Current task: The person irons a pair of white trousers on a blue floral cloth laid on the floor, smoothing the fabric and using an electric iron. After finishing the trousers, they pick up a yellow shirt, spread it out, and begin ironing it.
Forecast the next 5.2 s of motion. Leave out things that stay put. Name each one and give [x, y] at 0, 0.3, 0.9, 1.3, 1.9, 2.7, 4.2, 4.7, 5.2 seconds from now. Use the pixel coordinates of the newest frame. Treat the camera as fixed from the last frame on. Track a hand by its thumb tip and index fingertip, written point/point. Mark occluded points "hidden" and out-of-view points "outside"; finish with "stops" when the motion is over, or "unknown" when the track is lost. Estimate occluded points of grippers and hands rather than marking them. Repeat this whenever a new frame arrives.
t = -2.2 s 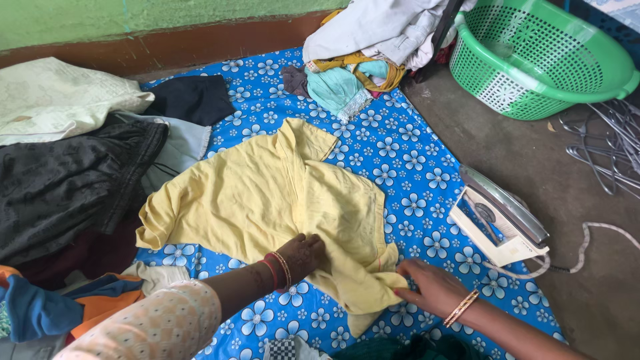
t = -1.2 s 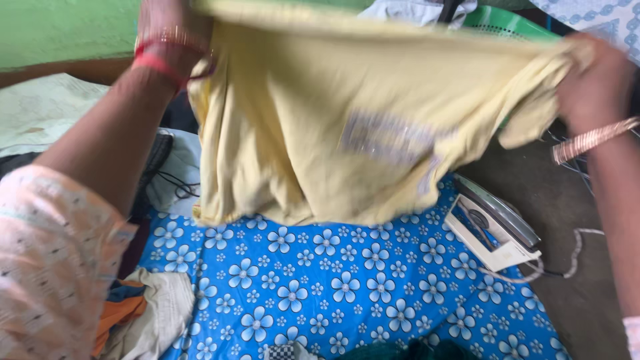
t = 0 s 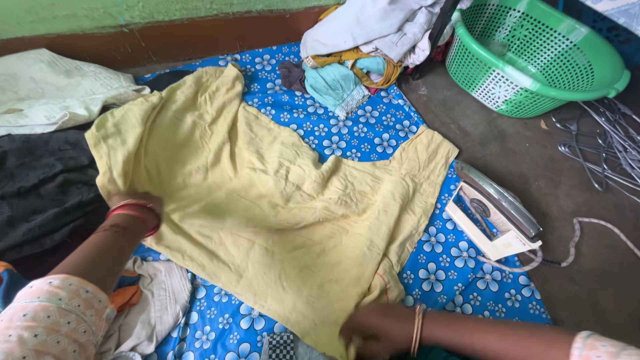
yellow shirt: [270, 205] [278, 204] [289, 174] [276, 152] [286, 161] [291, 168] [300, 191] [298, 193] [289, 187]
left hand: [149, 216]/[150, 211] [263, 182]/[270, 167] [263, 108]/[249, 96] [314, 200]/[313, 165] [216, 228]/[221, 214] [405, 316]/[402, 309] [203, 227]/[197, 227] [216, 117]/[190, 110] [123, 94]/[107, 98]
right hand: [364, 338]/[347, 325] [397, 179]/[395, 164] [429, 113]/[431, 95] [395, 208]/[382, 179] [461, 328]/[455, 323] [426, 202]/[417, 197] [417, 330]/[416, 308] [353, 226]/[362, 184] [355, 224]/[362, 184]

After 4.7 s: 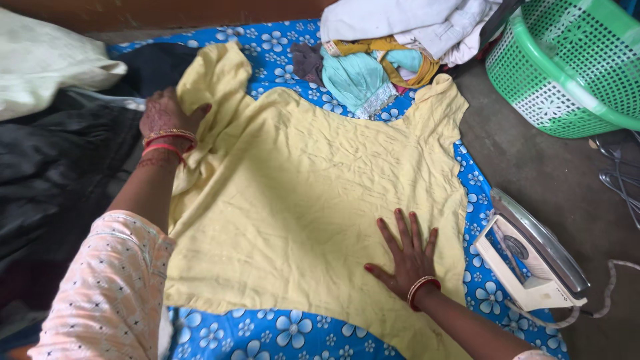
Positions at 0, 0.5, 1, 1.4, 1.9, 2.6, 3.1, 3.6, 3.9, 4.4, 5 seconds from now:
yellow shirt: [300, 210] [290, 201] [292, 204] [302, 208] [296, 202] stops
white electric iron: [530, 253] [530, 253] [530, 253] [530, 253] [539, 255] [351, 248] [367, 212] [447, 240] [444, 230] [410, 223] [389, 189]
left hand: [208, 112]/[175, 99] [85, 73]/[64, 75] [173, 263]/[176, 220] [149, 256]/[150, 258] outside/[393, 310] [281, 257]/[250, 210] [270, 249]/[243, 204] [256, 268]/[242, 213] outside/[403, 329] outside [288, 247]/[277, 197]
right hand: [364, 267]/[381, 220] [367, 266]/[381, 220] [367, 296]/[373, 245] outside/[419, 331] [488, 255]/[503, 242] [335, 240]/[354, 223] [365, 195]/[384, 182] [444, 217]/[465, 201] [441, 207]/[463, 188] [399, 204]/[418, 188] [395, 179]/[404, 150]

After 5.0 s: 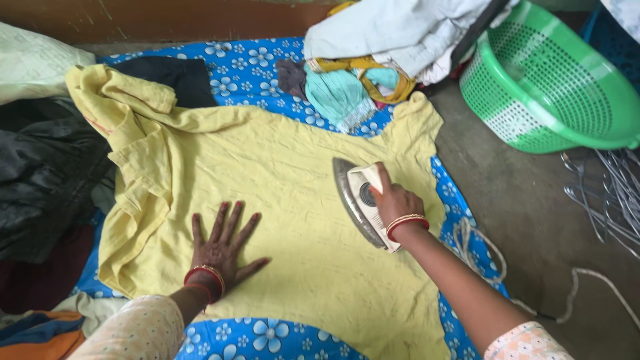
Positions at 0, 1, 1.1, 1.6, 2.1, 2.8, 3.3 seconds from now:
white electric iron: [368, 201] [354, 213] [333, 225] [363, 166] [415, 199] [334, 286] [371, 310]
left hand: [269, 259]/[258, 210] [252, 265]/[232, 211] [247, 263]/[227, 210] [246, 262]/[226, 210] [242, 265]/[226, 213] [232, 280]/[218, 220] [220, 306]/[208, 221]
right hand: [374, 191]/[382, 163] [362, 207]/[361, 176] [339, 219]/[333, 185] [367, 149]/[377, 121] [417, 180]/[433, 154] [336, 285]/[320, 254] [376, 302]/[357, 266]

